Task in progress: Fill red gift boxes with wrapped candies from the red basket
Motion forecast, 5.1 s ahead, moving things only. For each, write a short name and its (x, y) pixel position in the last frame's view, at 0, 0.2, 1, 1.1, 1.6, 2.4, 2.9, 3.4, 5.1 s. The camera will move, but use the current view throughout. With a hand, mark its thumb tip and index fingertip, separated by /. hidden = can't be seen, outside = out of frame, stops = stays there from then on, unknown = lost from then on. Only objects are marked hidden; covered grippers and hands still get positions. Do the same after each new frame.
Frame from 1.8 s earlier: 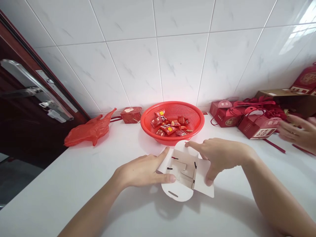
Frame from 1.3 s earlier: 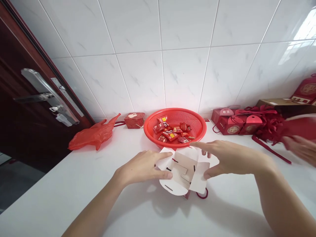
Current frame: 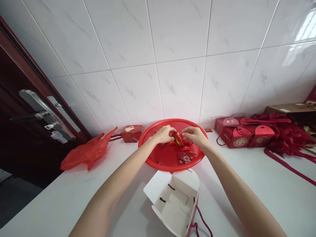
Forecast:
white and red snack packet: hidden hidden hidden hidden (181, 137) (189, 130) (189, 132) (190, 131) (194, 129)
left hand: (172, 139)/(176, 134) (170, 136)/(178, 128) (175, 144)/(179, 144) (179, 153)/(182, 149) (182, 135)/(182, 138) (185, 161)/(188, 151) (179, 139)/(176, 144) (182, 134)/(183, 141) (186, 150)/(191, 148)
right hand: (183, 135)/(181, 135) (183, 135)/(182, 133) (183, 136)/(183, 131) (183, 136)/(183, 132) (182, 130)/(184, 130) (188, 128)/(191, 125) (188, 127)/(190, 128) (187, 126)/(189, 125) (192, 123)/(194, 123)

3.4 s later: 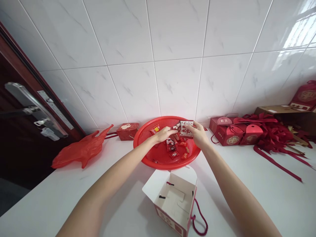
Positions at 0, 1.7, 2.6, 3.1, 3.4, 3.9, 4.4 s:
red gift box with cord handles: (174, 202) (174, 202) (174, 202) (180, 214) stops
white and red snack packet: (187, 129) (190, 127) (184, 130) (175, 169) (175, 179) (183, 203) (183, 216)
small red wrapped candy: hidden hidden (161, 146) (172, 204) (172, 204) hidden hidden
left hand: (179, 132)/(179, 138) (182, 148)/(187, 146) (169, 153)/(168, 140) (167, 213)/(163, 185) unknown
right hand: (184, 124)/(185, 124) (188, 122)/(191, 122) (182, 126)/(181, 123) (169, 171)/(180, 167) (173, 180)/(175, 182) (180, 191)/(176, 200) (179, 204)/(180, 219)

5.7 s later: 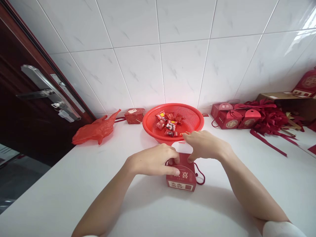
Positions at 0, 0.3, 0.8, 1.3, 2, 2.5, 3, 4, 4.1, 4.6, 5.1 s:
red gift box with cord handles: (181, 173) (178, 174) (179, 175) (175, 168) (173, 167) (175, 168) (177, 154) (178, 160) (176, 162) (241, 123) (256, 132)
right hand: (190, 159)/(191, 150) (188, 167)/(188, 161) (191, 162)/(187, 155) (187, 158)/(185, 155) (187, 166)/(189, 166) (185, 151)/(179, 145) (185, 129)/(180, 118) (175, 138)/(168, 116) (178, 133)/(171, 113) (257, 94)/(263, 90) (253, 119)/(254, 119)

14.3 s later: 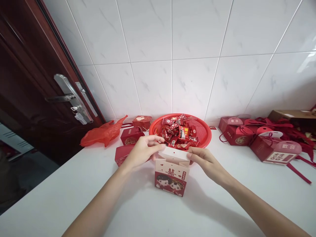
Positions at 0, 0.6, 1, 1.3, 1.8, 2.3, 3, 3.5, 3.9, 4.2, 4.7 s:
gift bag with cartoon couple: (172, 172) (182, 180) (179, 183) stops
red candy packet with white pattern: hidden hidden hidden hidden (182, 122) (190, 122) (194, 124) (194, 123) (191, 122) stops
left hand: (168, 147)/(165, 144) (175, 148)/(174, 153) (171, 128)/(173, 129) (174, 131)/(171, 130) (182, 128)/(180, 128) (178, 137)/(178, 134) (185, 144)/(184, 130) (180, 135)/(181, 128) (180, 115)/(182, 122) (181, 121)/(181, 123) (182, 127)/(182, 123)
right hand: (186, 153)/(194, 162) (195, 136)/(195, 144) (186, 129)/(187, 130) (184, 137)/(181, 132) (182, 126)/(186, 131) (191, 120)/(195, 125) (195, 120)/(196, 121) (194, 120)/(196, 122) (193, 120)/(196, 123) (192, 121)/(194, 123) (193, 120)/(193, 122)

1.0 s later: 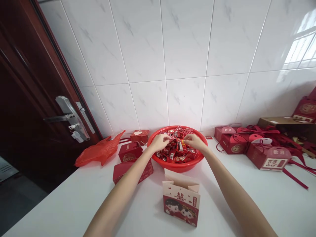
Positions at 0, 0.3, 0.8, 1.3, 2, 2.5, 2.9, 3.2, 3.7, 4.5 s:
red candy packet with white pattern: hidden hidden (179, 134) (186, 134) (191, 136) (190, 134) (187, 134) stops
left hand: (169, 141)/(171, 141) (172, 143)/(169, 143) (179, 140)/(177, 140) (177, 150)/(177, 147) (183, 156)/(181, 141) (178, 147)/(179, 140) (177, 127)/(179, 134) (178, 133)/(178, 135) (180, 139)/(179, 135) (186, 165)/(192, 160)
right hand: (183, 141)/(184, 141) (182, 149)/(178, 144) (179, 138)/(184, 143) (187, 132)/(191, 136) (191, 132)/(192, 132) stops

